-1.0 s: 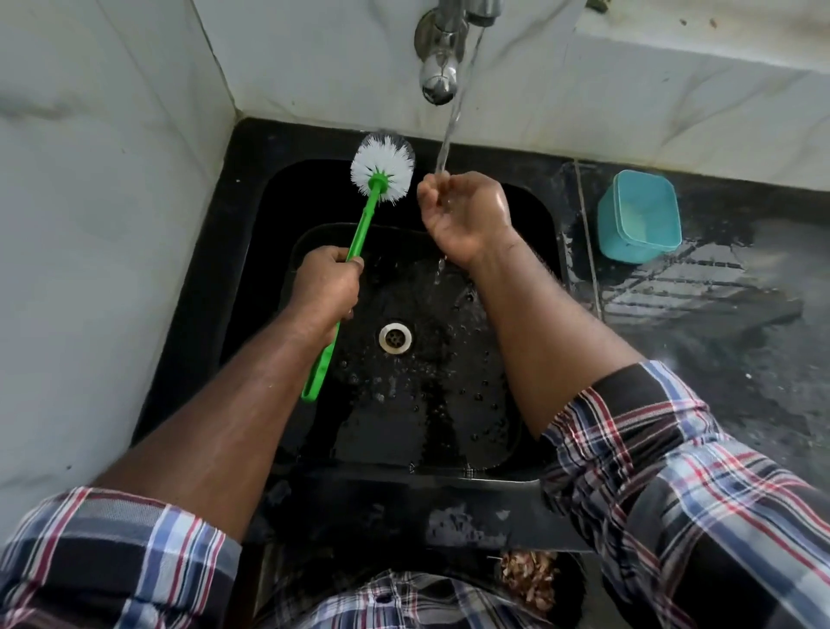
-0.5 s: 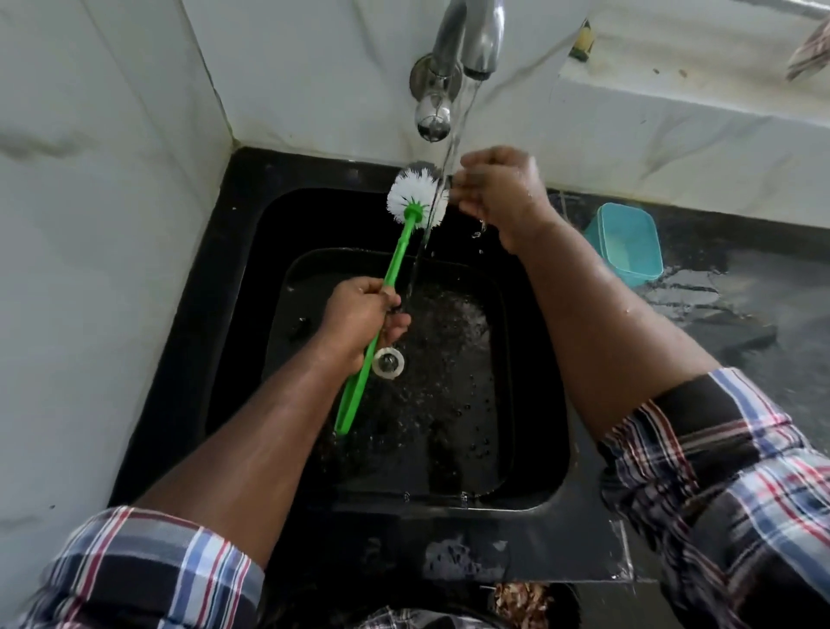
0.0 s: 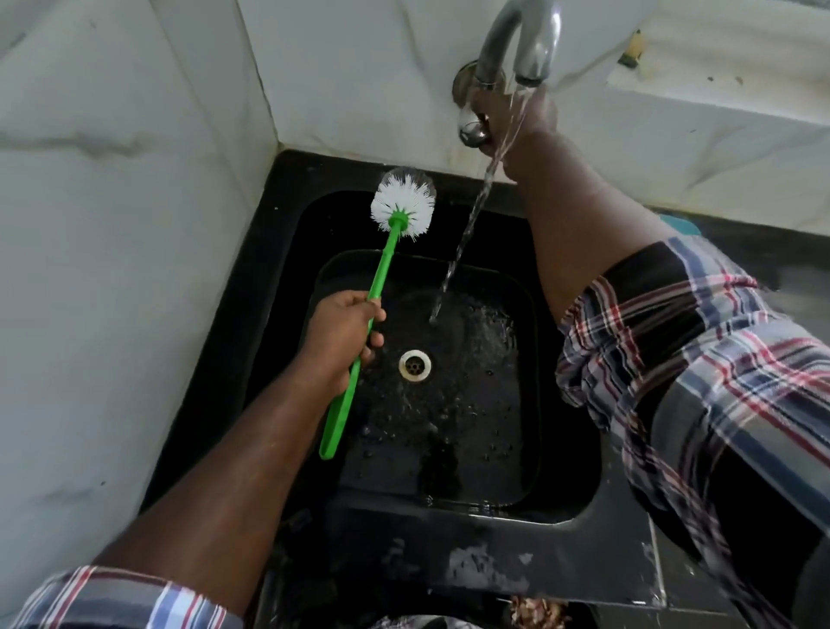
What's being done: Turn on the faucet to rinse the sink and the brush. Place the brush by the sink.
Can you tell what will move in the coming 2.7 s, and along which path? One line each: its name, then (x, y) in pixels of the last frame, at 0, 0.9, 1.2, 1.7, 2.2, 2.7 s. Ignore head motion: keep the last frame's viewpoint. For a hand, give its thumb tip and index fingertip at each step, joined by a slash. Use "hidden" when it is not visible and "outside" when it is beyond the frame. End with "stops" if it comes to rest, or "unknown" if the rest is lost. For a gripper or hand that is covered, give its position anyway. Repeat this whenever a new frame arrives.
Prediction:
green-handled brush with white bristles: (375, 296) (328, 326) (349, 352) (502, 384) (679, 446) (698, 440)
left hand: (373, 305)/(382, 302) (327, 329)/(337, 327) (350, 359)/(358, 354) (500, 404)/(509, 399) (655, 441)/(649, 392) (669, 429)/(658, 374)
right hand: (488, 117)/(482, 105) (473, 380)/(456, 371) (408, 368)/(404, 369) (497, 373)/(493, 379) (681, 435)/(667, 430) (702, 430)/(691, 418)

